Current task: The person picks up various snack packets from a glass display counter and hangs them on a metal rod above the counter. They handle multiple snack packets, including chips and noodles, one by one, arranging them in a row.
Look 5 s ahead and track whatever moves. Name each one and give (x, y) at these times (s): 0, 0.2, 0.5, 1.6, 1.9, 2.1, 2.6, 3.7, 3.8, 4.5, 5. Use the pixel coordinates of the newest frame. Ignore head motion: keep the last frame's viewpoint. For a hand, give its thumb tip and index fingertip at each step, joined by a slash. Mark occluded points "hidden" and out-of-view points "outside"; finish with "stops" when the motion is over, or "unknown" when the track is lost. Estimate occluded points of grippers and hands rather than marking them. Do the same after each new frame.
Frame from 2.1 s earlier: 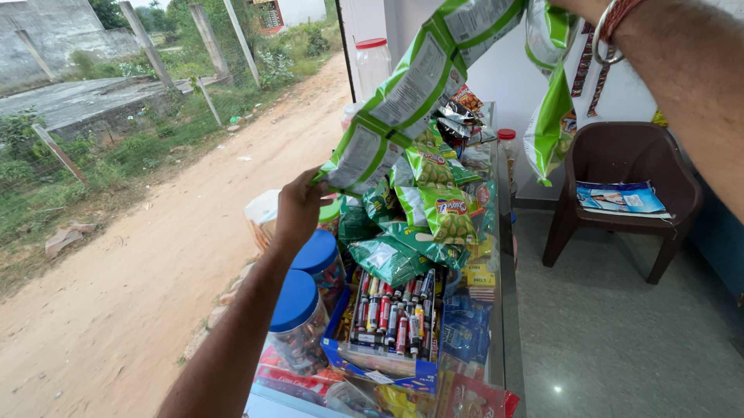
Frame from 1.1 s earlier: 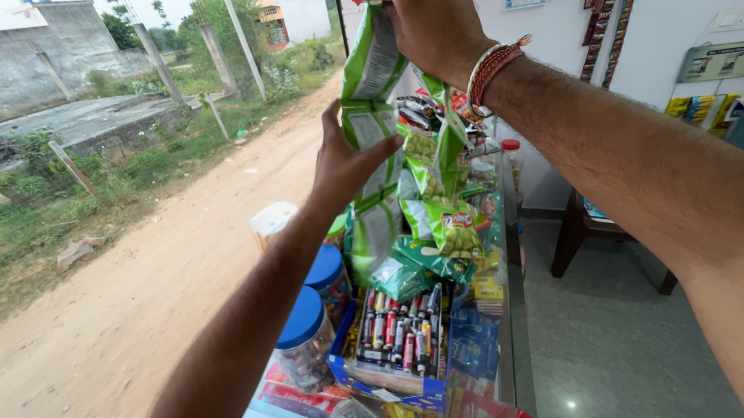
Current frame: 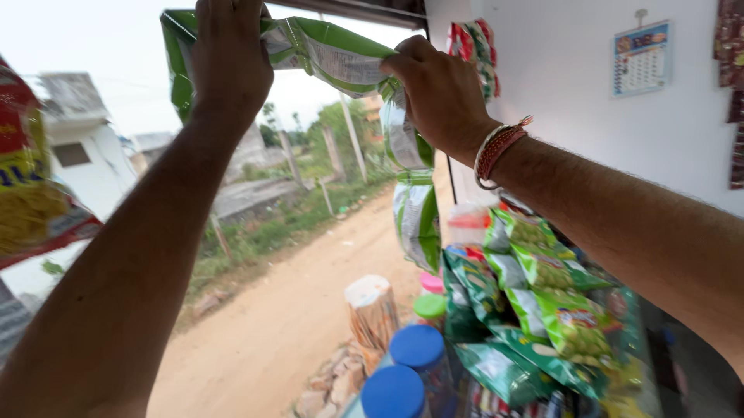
light green chips packet strip: (331, 52) (275, 13) outside (80, 62) (96, 96) (107, 116) (148, 103) (91, 79) (95, 85) (122, 101) (151, 121)
left hand: (256, 41)/(258, 15) outside outside unknown
right hand: (404, 83)/(389, 68) (352, 61)/(337, 43) (261, 18)/outside outside (92, 4)/outside (94, 0)/outside outside (147, 84)/(162, 104) (157, 97)/(169, 124) (201, 169)/(205, 167) (214, 189)/(212, 209)

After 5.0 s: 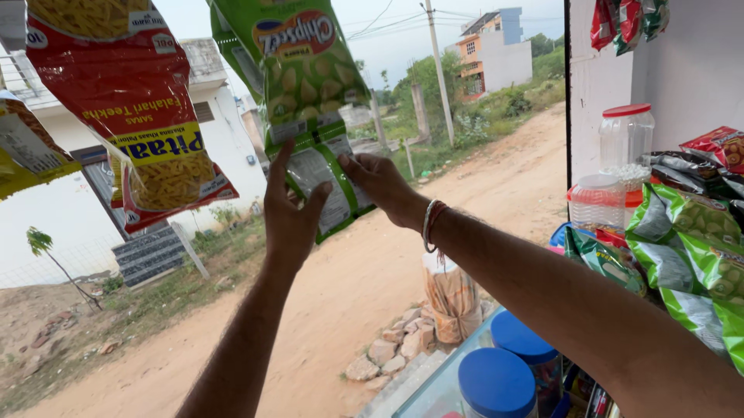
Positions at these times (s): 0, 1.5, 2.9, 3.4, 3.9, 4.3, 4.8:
light green chips packet strip: (305, 81) (292, 62) (279, 86) (279, 86) hidden hidden hidden
left hand: (326, 186)/(291, 142) (316, 187)/(303, 188) (399, 281)/(350, 246) (596, 400)/(590, 327) outside outside outside
right hand: (344, 157)/(338, 177) (360, 84)/(355, 100) (406, 258)/(406, 189) (591, 395)/(586, 324) outside outside outside

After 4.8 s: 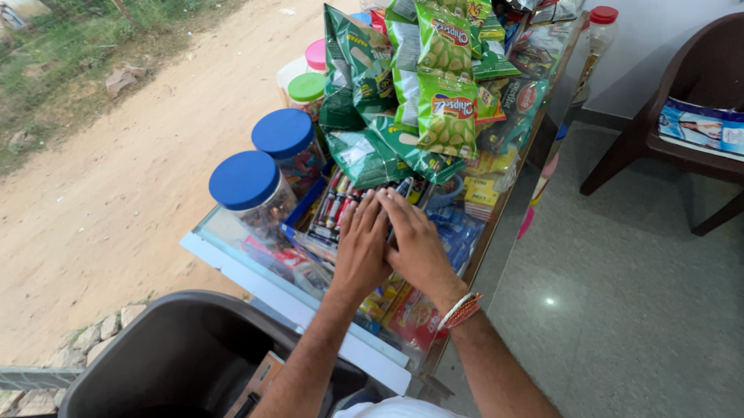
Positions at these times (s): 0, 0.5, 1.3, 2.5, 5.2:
dark green papad packet strip: (366, 110) (366, 110) (366, 110) (355, 55) outside
light green chips packet strip: (437, 60) (437, 60) (437, 60) (410, 22) (299, 8)
left hand: (391, 242)/(386, 198) (382, 233)/(381, 192) (364, 193)/(366, 148) (351, 64)/(346, 33) outside
right hand: (389, 242)/(383, 193) (374, 234)/(375, 186) (357, 185)/(355, 140) (391, 76)/(397, 47) unknown

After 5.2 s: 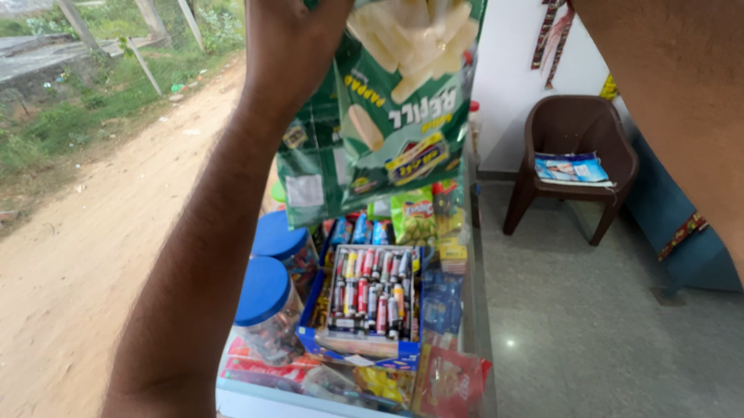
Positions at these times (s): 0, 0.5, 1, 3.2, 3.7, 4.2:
dark green papad packet strip: (389, 99) (399, 49) (409, 2) outside outside outside
left hand: outside (299, 15)/outside (299, 44)/(292, 37) (332, 95)/(323, 81) (246, 67)/(224, 41) outside

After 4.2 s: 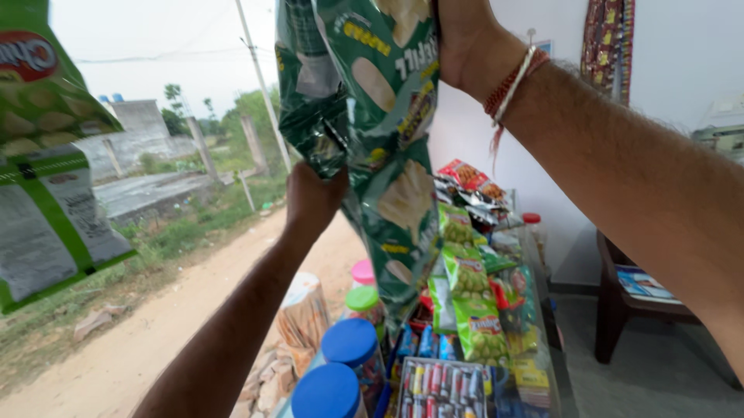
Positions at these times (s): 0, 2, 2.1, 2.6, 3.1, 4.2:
dark green papad packet strip: (372, 122) (124, 22) (131, 16) (145, 29) (76, 23) (126, 108)
left hand: (347, 165)/(331, 162) outside outside outside outside outside
right hand: outside outside outside outside outside (121, 31)/(142, 59)

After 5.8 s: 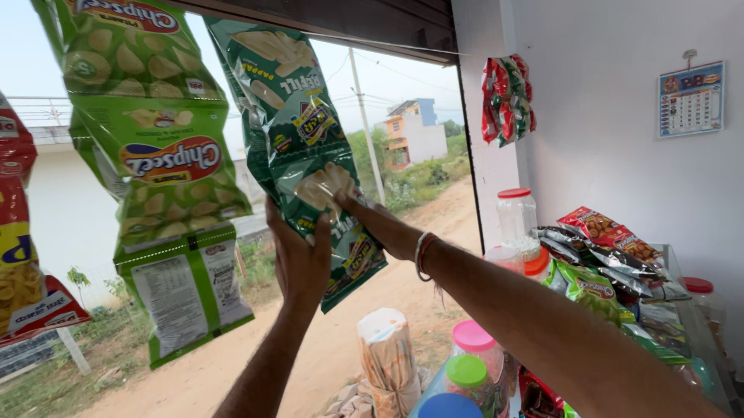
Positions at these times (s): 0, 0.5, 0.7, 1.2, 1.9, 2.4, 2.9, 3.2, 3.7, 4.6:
dark green papad packet strip: (305, 157) (311, 154) (312, 150) (309, 134) (324, 223) stops
left hand: (327, 219)/(268, 196) (349, 251)/(281, 233) (343, 243)/(279, 230) (359, 265)/(288, 239) (445, 335)/(408, 266) outside/(564, 358) outside outside outside outside/(719, 320)
right hand: (342, 195)/(332, 209) (360, 211)/(344, 229) (368, 213)/(353, 237) (384, 211)/(373, 237) (404, 301)/(397, 251) outside/(558, 341) outside/(734, 398) outside outside (738, 367)/(695, 307)

